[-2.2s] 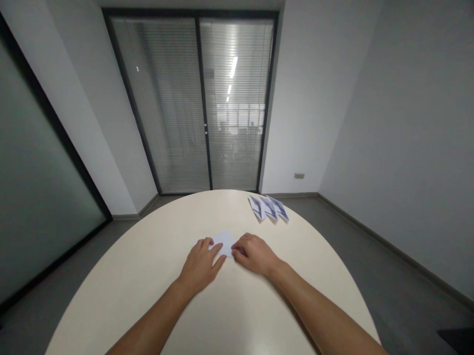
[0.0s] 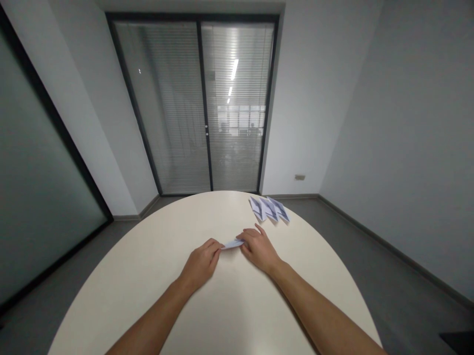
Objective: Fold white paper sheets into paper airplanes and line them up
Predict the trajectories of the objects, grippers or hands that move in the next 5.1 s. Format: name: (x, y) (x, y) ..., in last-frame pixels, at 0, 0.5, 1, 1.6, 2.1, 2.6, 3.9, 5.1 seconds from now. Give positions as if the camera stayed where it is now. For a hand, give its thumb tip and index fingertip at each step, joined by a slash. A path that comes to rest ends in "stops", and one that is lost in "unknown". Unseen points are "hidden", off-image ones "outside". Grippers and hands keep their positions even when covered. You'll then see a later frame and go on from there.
white folded paper boat: (231, 245) (226, 239) stops
left hand: (219, 249)/(227, 250) (211, 243)/(212, 237) (206, 245)/(207, 239) (205, 245)/(207, 239) (204, 247)/(208, 242) (203, 250)/(210, 245) (204, 247)/(210, 239) (219, 253)/(222, 235)
right hand: (243, 245)/(236, 240) (244, 241)/(241, 234) (245, 240)/(241, 238) (246, 241)/(241, 243) (244, 241)/(242, 244) (244, 243)/(241, 240) (248, 234)/(240, 229) (231, 253)/(230, 253)

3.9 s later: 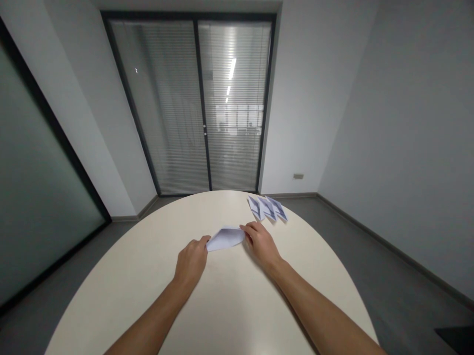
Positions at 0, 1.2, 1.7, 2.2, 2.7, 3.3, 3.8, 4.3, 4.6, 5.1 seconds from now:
white folded paper boat: (226, 239) (227, 237) (227, 241) (230, 250) (230, 251) (231, 252) (229, 249) (228, 251) stops
left hand: (203, 247)/(209, 239) (218, 252)/(221, 234) (221, 253)/(224, 245) (223, 259)/(226, 249) (225, 260)/(228, 250) (224, 260)/(227, 252) (224, 258)/(226, 252) (226, 265)/(226, 254) (225, 259)/(224, 256) (218, 250)/(220, 252)
right hand: (247, 233)/(239, 228) (231, 252)/(229, 252) (232, 259)/(226, 254) (231, 264)/(227, 238) (233, 256)/(231, 234) (238, 246)/(234, 240) (233, 258)/(229, 244) (236, 260)/(232, 253) (236, 269)/(231, 255) (239, 250)/(237, 253)

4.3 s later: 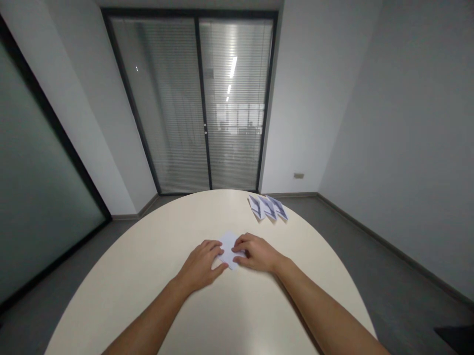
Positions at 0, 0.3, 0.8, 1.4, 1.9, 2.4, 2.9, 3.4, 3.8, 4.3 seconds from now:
left hand: (225, 264)/(226, 254) (225, 258)/(224, 256) (218, 250)/(220, 252) (215, 248)/(219, 242) (215, 252)/(225, 248) (221, 252)/(229, 249) (222, 253)/(227, 253) (220, 254)/(225, 253) (218, 255)/(223, 253) (218, 263)/(222, 250)
right hand: (236, 260)/(232, 252) (235, 269)/(231, 255) (239, 250)/(236, 253) (241, 244)/(233, 235) (240, 245)/(230, 237) (227, 263)/(225, 240) (237, 251)/(231, 241) (242, 245)/(238, 240) (248, 246)/(235, 240) (245, 242)/(239, 241)

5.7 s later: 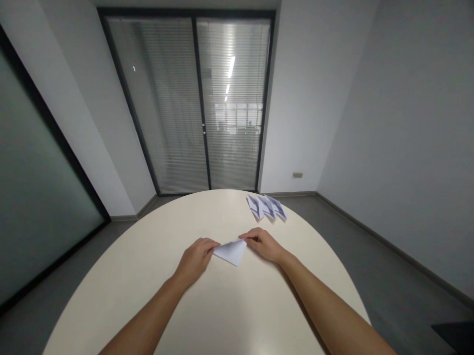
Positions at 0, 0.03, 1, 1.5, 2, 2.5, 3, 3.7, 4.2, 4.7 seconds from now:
white folded paper boat: (231, 252) (231, 252) (229, 254) (232, 252) (230, 249) (230, 249) (229, 249) (229, 248) (229, 240) (231, 239)
left hand: (213, 249)/(221, 248) (213, 250)/(222, 248) (218, 255)/(223, 254) (225, 255)/(231, 251) (227, 254)/(231, 251) (226, 254)/(229, 251) (225, 254)/(230, 247) (225, 249)/(229, 242) (223, 245)/(227, 242) (221, 247)/(219, 233)
right hand: (245, 239)/(238, 239) (246, 239)/(238, 239) (238, 257)/(233, 251) (236, 260)/(229, 245) (233, 255)/(227, 240) (235, 255)/(228, 239) (238, 256)/(227, 237) (237, 249)/(228, 240) (238, 244)/(232, 241) (239, 238)/(238, 237)

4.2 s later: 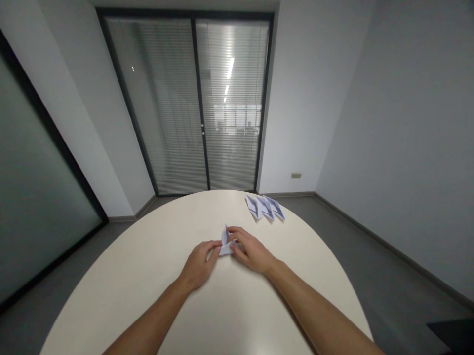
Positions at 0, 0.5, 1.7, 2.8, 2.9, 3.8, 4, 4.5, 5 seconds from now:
white folded paper boat: (226, 243) (227, 242) (226, 246) (227, 253) (226, 253) (225, 252) (224, 251) (224, 246) (223, 242)
left hand: (219, 248)/(224, 244) (218, 249)/(216, 236) (221, 248)/(223, 250) (222, 258)/(229, 257) (222, 256)/(229, 254) (220, 256)/(223, 250) (219, 256)/(219, 241) (217, 243)/(220, 241) (208, 239)/(209, 239)
right hand: (234, 247)/(228, 243) (235, 241)/(234, 240) (229, 247)/(227, 246) (226, 265)/(223, 240) (229, 256)/(223, 240) (230, 256)/(228, 240) (231, 255)/(227, 239) (230, 240)/(227, 239) (236, 233)/(237, 232)

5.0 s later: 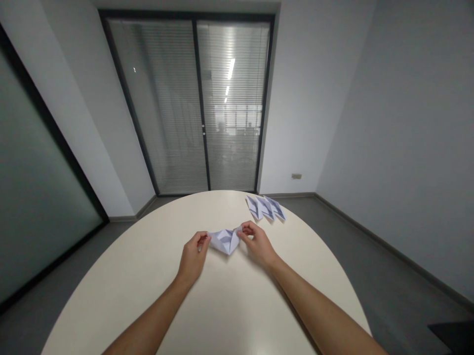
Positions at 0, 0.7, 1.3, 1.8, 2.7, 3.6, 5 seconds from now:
white folded paper boat: (225, 241) (227, 240) (226, 245) (226, 241) (226, 242) (240, 216) (247, 210)
left hand: (211, 237)/(212, 238) (205, 241)/(210, 241) (209, 252)/(220, 243) (219, 256)/(228, 245) (222, 255)/(224, 243) (221, 254)/(221, 241) (227, 259)/(225, 242)
right hand: (238, 232)/(239, 231) (247, 242)/(235, 232) (240, 248)/(232, 246) (228, 265)/(226, 240) (238, 252)/(229, 243) (234, 236)/(240, 228) (232, 257)/(236, 235)

